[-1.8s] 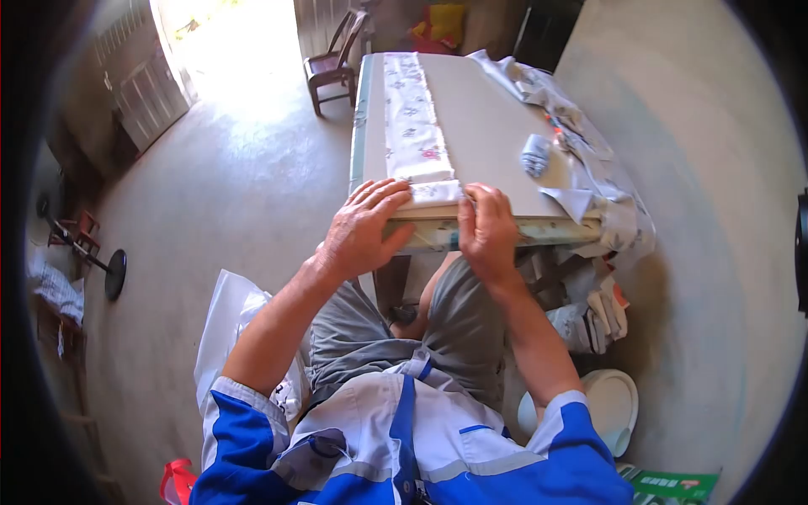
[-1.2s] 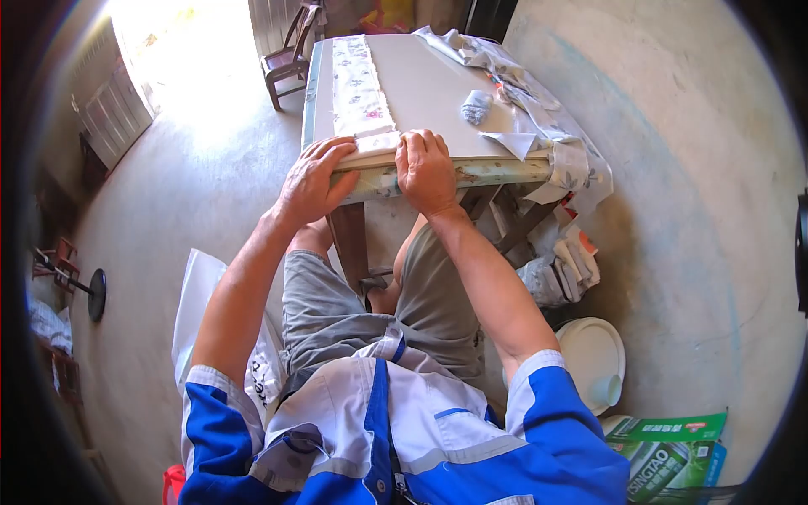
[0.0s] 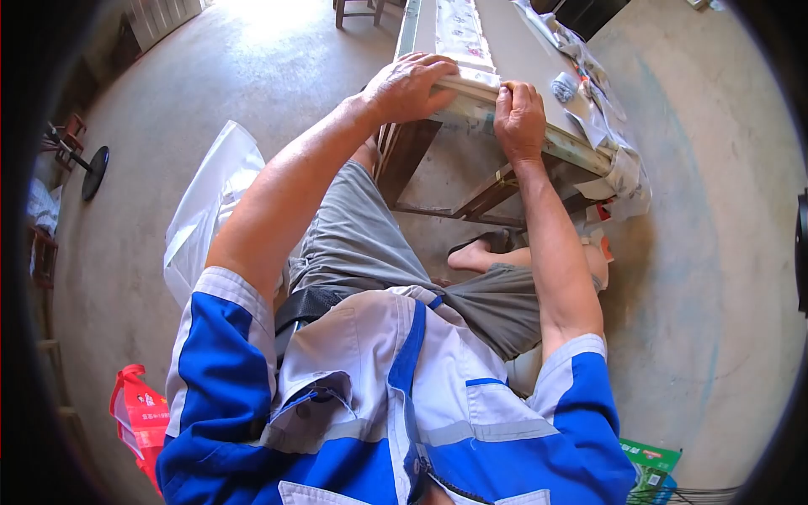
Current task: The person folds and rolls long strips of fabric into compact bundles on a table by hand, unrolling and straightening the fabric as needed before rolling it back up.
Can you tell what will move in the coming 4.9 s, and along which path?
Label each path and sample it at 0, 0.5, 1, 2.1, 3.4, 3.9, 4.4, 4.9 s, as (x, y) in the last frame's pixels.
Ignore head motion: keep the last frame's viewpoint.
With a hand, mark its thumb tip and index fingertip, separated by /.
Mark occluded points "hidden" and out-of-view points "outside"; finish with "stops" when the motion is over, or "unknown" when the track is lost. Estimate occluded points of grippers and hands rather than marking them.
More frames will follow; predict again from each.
white floral fabric strip: (463, 40) (459, 34) (460, 18) (474, 21) stops
left hand: (452, 92)/(455, 70) (451, 93)/(454, 70) (449, 99)/(455, 71) (449, 96)/(461, 67) (455, 66)/(457, 55) (455, 64)/(448, 46) (454, 62)/(452, 34) (484, 86)/(488, 67)
right hand: (503, 87)/(504, 85) (504, 88)/(505, 85) (508, 92)/(507, 85) (494, 93)/(493, 66) (498, 79)/(502, 65) (493, 73)/(501, 61) (489, 77)/(511, 62) (506, 80)/(512, 69)

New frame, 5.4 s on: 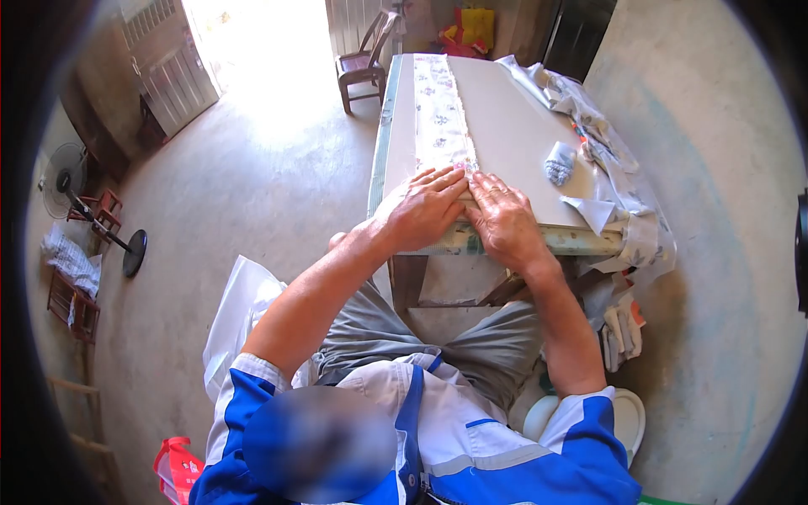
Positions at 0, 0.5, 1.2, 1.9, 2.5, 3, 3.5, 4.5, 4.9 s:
left hand: (462, 204)/(468, 177) (453, 225)/(457, 201) (435, 211)/(442, 197) (433, 186)/(436, 163) (430, 184)/(426, 164) (429, 183)/(431, 173) (441, 213)/(444, 196) (430, 197)/(437, 182) (431, 186)/(428, 168)
right hand: (468, 212)/(472, 180) (470, 224)/(471, 195) (475, 214)/(474, 194) (473, 191)/(480, 170) (475, 183)/(481, 163) (450, 213)/(454, 180) (457, 225)/(455, 193) (475, 202)/(475, 181) (475, 191)/(479, 171)

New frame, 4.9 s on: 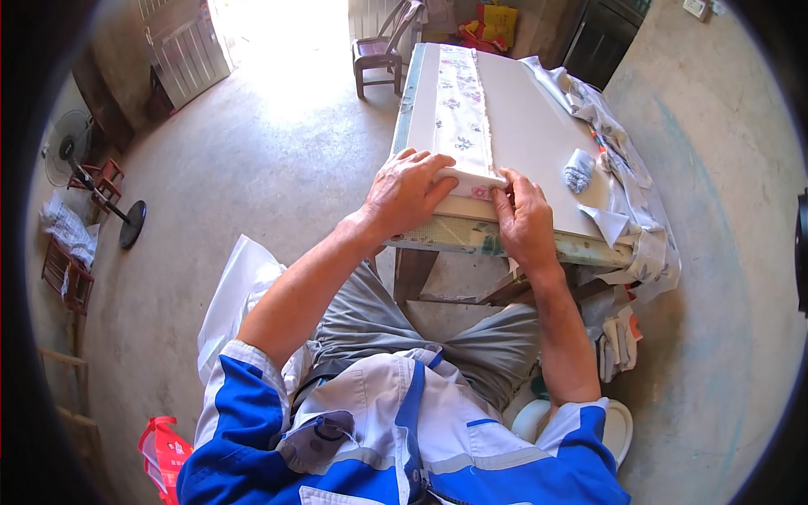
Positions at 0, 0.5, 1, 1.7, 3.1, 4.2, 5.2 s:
left hand: (452, 181)/(450, 162) (450, 180)/(435, 144) (450, 178)/(445, 147) (456, 212)/(455, 192) (452, 181)/(451, 160) (473, 211)/(475, 179) (457, 214)/(465, 200)
right hand: (496, 191)/(502, 171) (493, 183)/(505, 166) (466, 213)/(476, 178) (483, 223)/(484, 195) (491, 184)/(499, 164) (490, 195)/(493, 178) (498, 217)/(497, 196)

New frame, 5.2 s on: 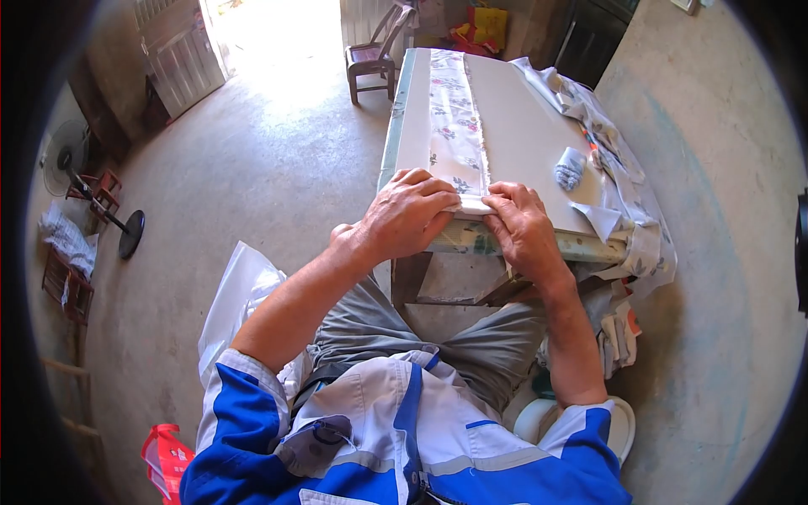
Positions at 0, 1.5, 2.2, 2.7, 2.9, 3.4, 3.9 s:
left hand: (448, 215)/(455, 201) (444, 188)/(425, 161) (455, 218)/(469, 183) (450, 216)/(455, 184) (448, 217)/(451, 193) (441, 208)/(450, 195) (444, 187)/(451, 170)
right hand: (489, 217)/(487, 196) (486, 193)/(481, 175) (460, 204)/(462, 172) (474, 219)/(480, 183) (475, 222)/(478, 194) (482, 212)/(482, 191) (482, 192)/(486, 168)

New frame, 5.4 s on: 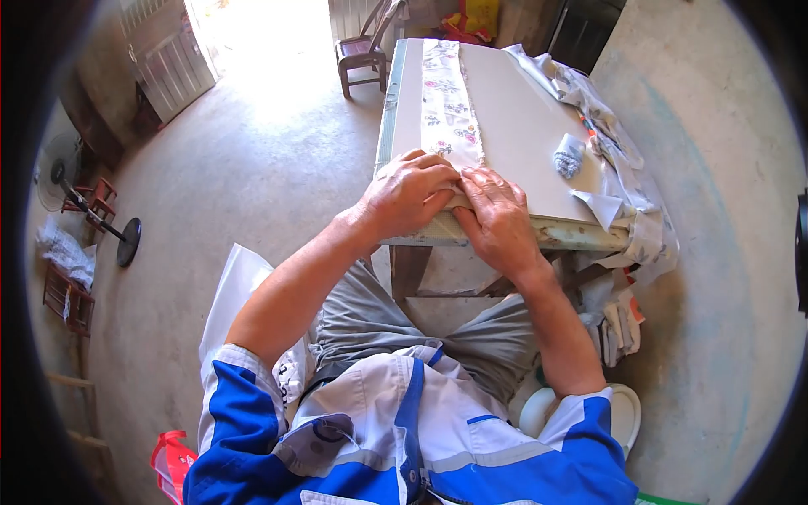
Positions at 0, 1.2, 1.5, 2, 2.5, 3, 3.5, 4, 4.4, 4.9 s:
white floral fabric strip: (449, 116) (447, 145) (449, 125) (458, 111) (448, 116) (449, 115) (459, 110) (471, 110) stops
left hand: (449, 191)/(457, 179) (460, 67)/(458, 62) (448, 50)/(442, 37) (446, 196)/(456, 174) (448, 193)/(454, 180) (449, 195)/(452, 180) (472, 181)/(473, 165) (478, 186)/(477, 181) (476, 192)/(479, 188) (474, 184)/(472, 178)
right hand: (458, 211)/(463, 175) (462, 216)/(463, 187) (463, 213)/(465, 179) (464, 210)/(468, 176) (500, 199)/(500, 173) (485, 197)/(484, 172) (471, 147)/(466, 137) (468, 150)/(463, 142) stops

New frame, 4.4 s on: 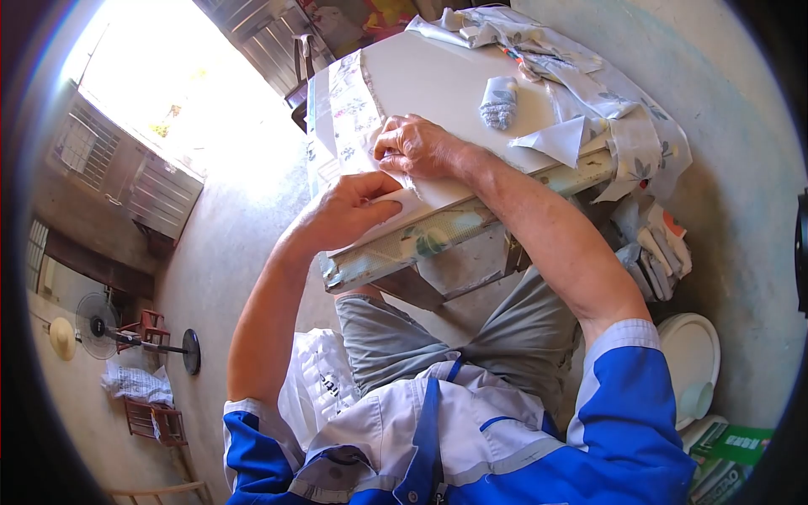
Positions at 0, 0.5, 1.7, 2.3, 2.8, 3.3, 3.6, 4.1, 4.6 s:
white floral fabric strip: (360, 124) (357, 127) (342, 135) (338, 151) (338, 157) (328, 158) (327, 154) (337, 146) (332, 145)
left hand: (395, 207)/(403, 198) (395, 197)/(395, 190) (393, 202)/(376, 189) (380, 221)/(384, 198) (376, 241)/(373, 217) (362, 230)/(363, 213) (355, 213)/(355, 189) (359, 202)/(352, 177) (357, 210)/(355, 192)
right hand: (382, 164)/(379, 157) (384, 160)/(377, 157) (387, 155)/(377, 141) (415, 222)/(397, 192) (414, 227)/(401, 200) (407, 215)/(393, 195) (401, 197)/(389, 175) (401, 187)/(398, 158) (407, 202)/(390, 186)

